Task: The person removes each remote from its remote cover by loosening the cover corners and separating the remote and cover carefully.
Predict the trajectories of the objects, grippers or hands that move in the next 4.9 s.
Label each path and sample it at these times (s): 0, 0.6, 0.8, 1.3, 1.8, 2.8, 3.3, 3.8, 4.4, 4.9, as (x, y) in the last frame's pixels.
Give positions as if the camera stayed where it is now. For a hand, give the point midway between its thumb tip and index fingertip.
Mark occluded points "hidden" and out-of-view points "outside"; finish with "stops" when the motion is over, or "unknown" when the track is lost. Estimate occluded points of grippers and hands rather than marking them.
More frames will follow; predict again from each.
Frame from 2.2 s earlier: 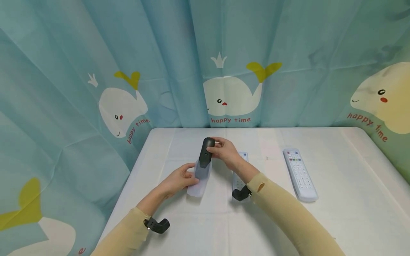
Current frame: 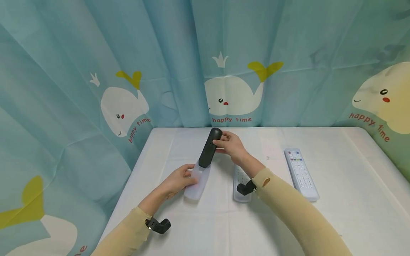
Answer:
black remote control: (210, 148) (216, 142) (212, 146) (202, 149) (197, 155) (196, 168) stops
small translucent remote cover: (197, 181) (192, 177) (186, 173) (179, 170) stops
left hand: (197, 174) (190, 170) (182, 166) (177, 163) (176, 164) (174, 166) (175, 165) (172, 153) (200, 151) (217, 157)
right hand: (215, 137) (220, 134) (214, 137) (201, 149) (196, 157) (196, 174) (197, 175) (203, 168) (237, 156) (246, 158)

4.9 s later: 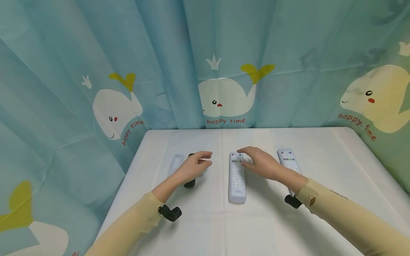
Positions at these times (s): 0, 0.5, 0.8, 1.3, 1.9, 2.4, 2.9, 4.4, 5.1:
white remote control: (237, 177) (237, 177) (237, 177) (236, 177) (236, 176) (234, 169) (232, 162) (233, 148) (234, 153)
large translucent remote cover: (237, 179) (237, 179) (237, 179) (235, 179) (236, 178) (234, 171) (232, 164) (233, 151) (235, 155)
left hand: (212, 158) (222, 168) (225, 171) (228, 174) (231, 174) (228, 164) (226, 155) (225, 143) (225, 149)
right hand: (240, 158) (243, 164) (244, 168) (244, 171) (242, 170) (240, 160) (237, 154) (236, 144) (237, 151)

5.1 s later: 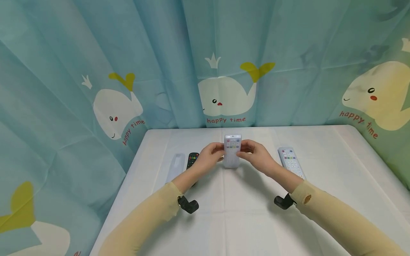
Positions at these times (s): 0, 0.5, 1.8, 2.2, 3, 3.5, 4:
white remote control: (232, 151) (230, 162) (232, 179) (232, 177) (231, 158) (231, 152) (231, 152)
large translucent remote cover: (232, 153) (230, 162) (232, 181) (232, 178) (231, 160) (231, 154) (231, 154)
left hand: (225, 148) (223, 161) (227, 175) (227, 169) (225, 153) (225, 149) (226, 149)
right hand: (237, 150) (235, 163) (238, 172) (237, 168) (236, 154) (236, 150) (237, 150)

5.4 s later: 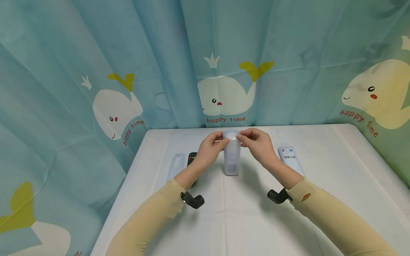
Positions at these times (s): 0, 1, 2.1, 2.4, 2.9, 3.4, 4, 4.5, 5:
left hand: (228, 136) (229, 138) (225, 137) (224, 138) (222, 141) (224, 144) (224, 148) stops
right hand: (238, 135) (238, 134) (235, 136) (237, 135) (238, 136) (240, 144) (239, 149) stops

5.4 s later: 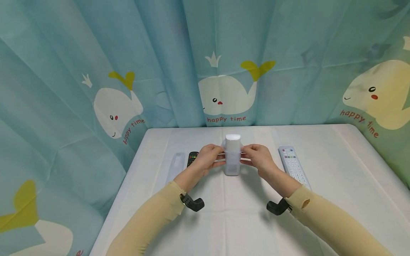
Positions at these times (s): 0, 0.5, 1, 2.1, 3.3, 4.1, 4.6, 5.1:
left hand: (224, 150) (223, 155) (224, 155) (225, 155) (224, 157) (227, 157) (224, 156) (222, 153)
right hand: (242, 150) (242, 154) (242, 155) (241, 154) (242, 159) (241, 132) (231, 131) (231, 131)

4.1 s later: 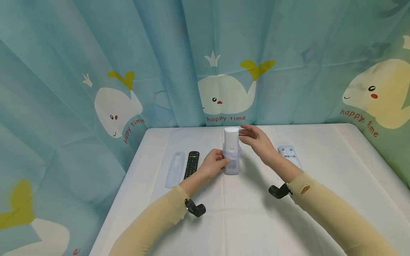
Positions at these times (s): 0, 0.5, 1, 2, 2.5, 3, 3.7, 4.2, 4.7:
left hand: (227, 157) (224, 156) (221, 153) (221, 159) (228, 155) (235, 151) (237, 154) (218, 152) (222, 153)
right hand: (241, 131) (231, 130) (231, 131) (231, 133) (232, 130) stops

